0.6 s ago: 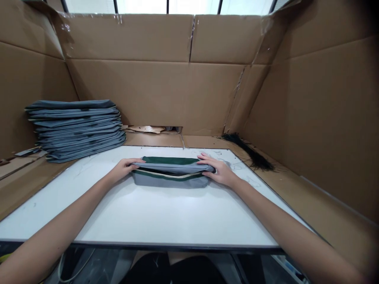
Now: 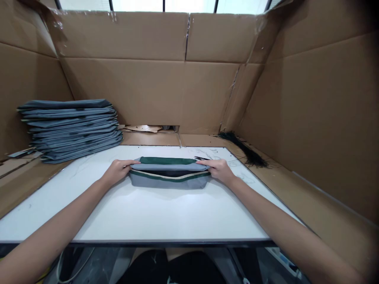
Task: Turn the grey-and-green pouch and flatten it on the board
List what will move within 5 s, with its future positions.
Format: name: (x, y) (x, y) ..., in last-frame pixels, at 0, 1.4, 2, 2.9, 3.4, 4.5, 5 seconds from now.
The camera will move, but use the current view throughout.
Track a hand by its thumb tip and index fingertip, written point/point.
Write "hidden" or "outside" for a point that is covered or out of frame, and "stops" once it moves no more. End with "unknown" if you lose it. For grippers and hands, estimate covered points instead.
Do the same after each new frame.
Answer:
grey-and-green zippered pouch: (169, 172) (160, 167) (160, 170) (167, 167) (170, 160) (177, 155) (175, 155)
left hand: (131, 165)/(139, 163) (161, 170)/(160, 177) (159, 175)/(158, 176) (157, 174)/(162, 171) (154, 171)/(161, 166) (140, 164)/(150, 160) (142, 157)/(141, 153)
right hand: (212, 167)/(198, 163) (176, 180)/(166, 174) (176, 181)/(171, 178) (185, 174)/(175, 168) (197, 168)/(183, 165) (198, 165)/(199, 164) (200, 163)/(199, 164)

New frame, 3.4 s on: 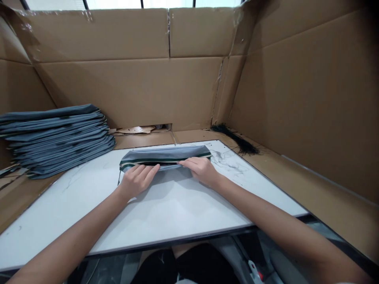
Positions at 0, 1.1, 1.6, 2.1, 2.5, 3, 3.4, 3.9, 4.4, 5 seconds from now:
grey-and-green zippered pouch: (166, 159) (173, 153) (170, 154) (171, 154) (166, 153) (161, 156) (162, 159) (169, 153) (170, 153) (169, 159)
left hand: (151, 173)/(158, 167) (136, 168)/(146, 162) (138, 160)/(136, 156) (136, 167)/(132, 169) (129, 167)/(133, 167) (130, 172)/(140, 173) (135, 168)/(138, 172) (132, 162)/(135, 159) (128, 161)/(133, 154) (147, 170)/(149, 158)
right hand: (194, 164)/(180, 163) (194, 161)/(195, 160) (196, 159)/(195, 159) (198, 161)/(197, 160) (201, 157)/(192, 157) (195, 163)/(192, 160) (196, 161)/(195, 160) (206, 154)/(204, 152) (209, 153)/(204, 152) (194, 157)/(192, 146)

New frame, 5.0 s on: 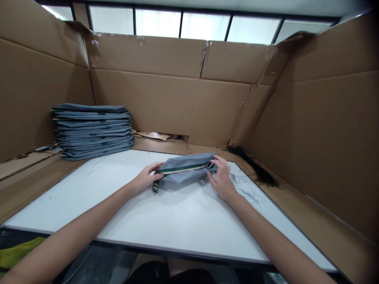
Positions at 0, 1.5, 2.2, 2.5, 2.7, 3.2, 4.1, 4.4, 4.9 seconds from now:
grey-and-green zippered pouch: (185, 168) (182, 164) (177, 167) (179, 167) (178, 163) (175, 165) (176, 168) (179, 171) (180, 172)
left hand: (164, 174)/(167, 163) (153, 171)/(164, 169) (151, 174)/(156, 156) (151, 176)/(165, 174) (150, 173)/(161, 171) (146, 165)/(152, 165) (146, 167)/(143, 159) (147, 166)/(144, 165) (150, 170)/(146, 167)
right hand: (209, 172)/(210, 161) (192, 161)/(198, 166) (196, 160)/(198, 166) (190, 165)/(190, 172) (194, 179)/(190, 164) (207, 174)/(205, 173) (207, 174)/(206, 164) (213, 172)/(211, 167) (210, 179)/(210, 176)

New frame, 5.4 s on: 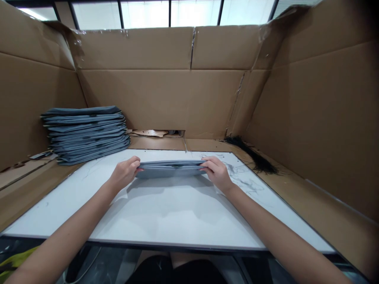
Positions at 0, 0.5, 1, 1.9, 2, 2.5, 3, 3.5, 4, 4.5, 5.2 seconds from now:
left hand: (142, 166)/(138, 168) (138, 168)/(135, 168) (145, 170)/(148, 169) (142, 162)/(145, 158) (144, 162)/(144, 159) (145, 166)/(144, 163) (134, 156)/(135, 148) (138, 156)/(140, 160) (155, 179)/(152, 163) (147, 159)/(144, 161) (154, 165)/(155, 167)
right hand: (202, 166)/(202, 167) (203, 168)/(204, 167) (203, 167)/(203, 166) (197, 170)/(198, 167) (195, 172)/(195, 168) (196, 173)/(194, 167) (198, 170)/(198, 165) (197, 170)/(196, 165) (201, 165)/(199, 162) (202, 166)/(202, 164) (197, 173)/(195, 165)

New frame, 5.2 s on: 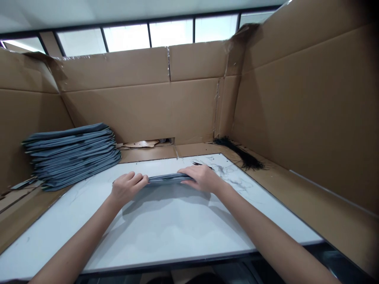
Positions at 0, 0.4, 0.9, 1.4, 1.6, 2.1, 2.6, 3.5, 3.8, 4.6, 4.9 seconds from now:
grey-and-green zippered pouch: (164, 180) (160, 181) (157, 184) (159, 184) (160, 186) (160, 185) (159, 186) (162, 185) (164, 184) stops
left hand: (142, 178)/(143, 179) (138, 192)/(142, 195) (141, 201)/(137, 207) (151, 182)/(144, 174) (154, 183)/(149, 175) (159, 184)/(156, 174) (154, 185)/(153, 175) (130, 194)/(135, 190) (133, 193)/(134, 193) (126, 194)/(138, 184) (125, 194)/(142, 191)
right hand: (184, 180)/(181, 173) (182, 190)/(176, 189) (180, 193)/(172, 188) (167, 177)/(172, 171) (169, 178)/(170, 169) (164, 180)/(161, 173) (165, 178)/(163, 170) (173, 178)/(167, 172) stops

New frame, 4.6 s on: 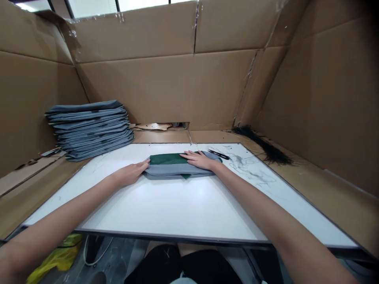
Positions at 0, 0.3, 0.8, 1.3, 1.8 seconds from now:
left hand: (140, 172)/(152, 164) (140, 172)/(156, 171) (152, 158)/(161, 155) (166, 165)/(165, 155) (165, 163)/(167, 155)
right hand: (188, 161)/(181, 155) (188, 160)/(181, 155) (186, 160)/(183, 153) (195, 159)/(191, 152) (193, 159)/(194, 156)

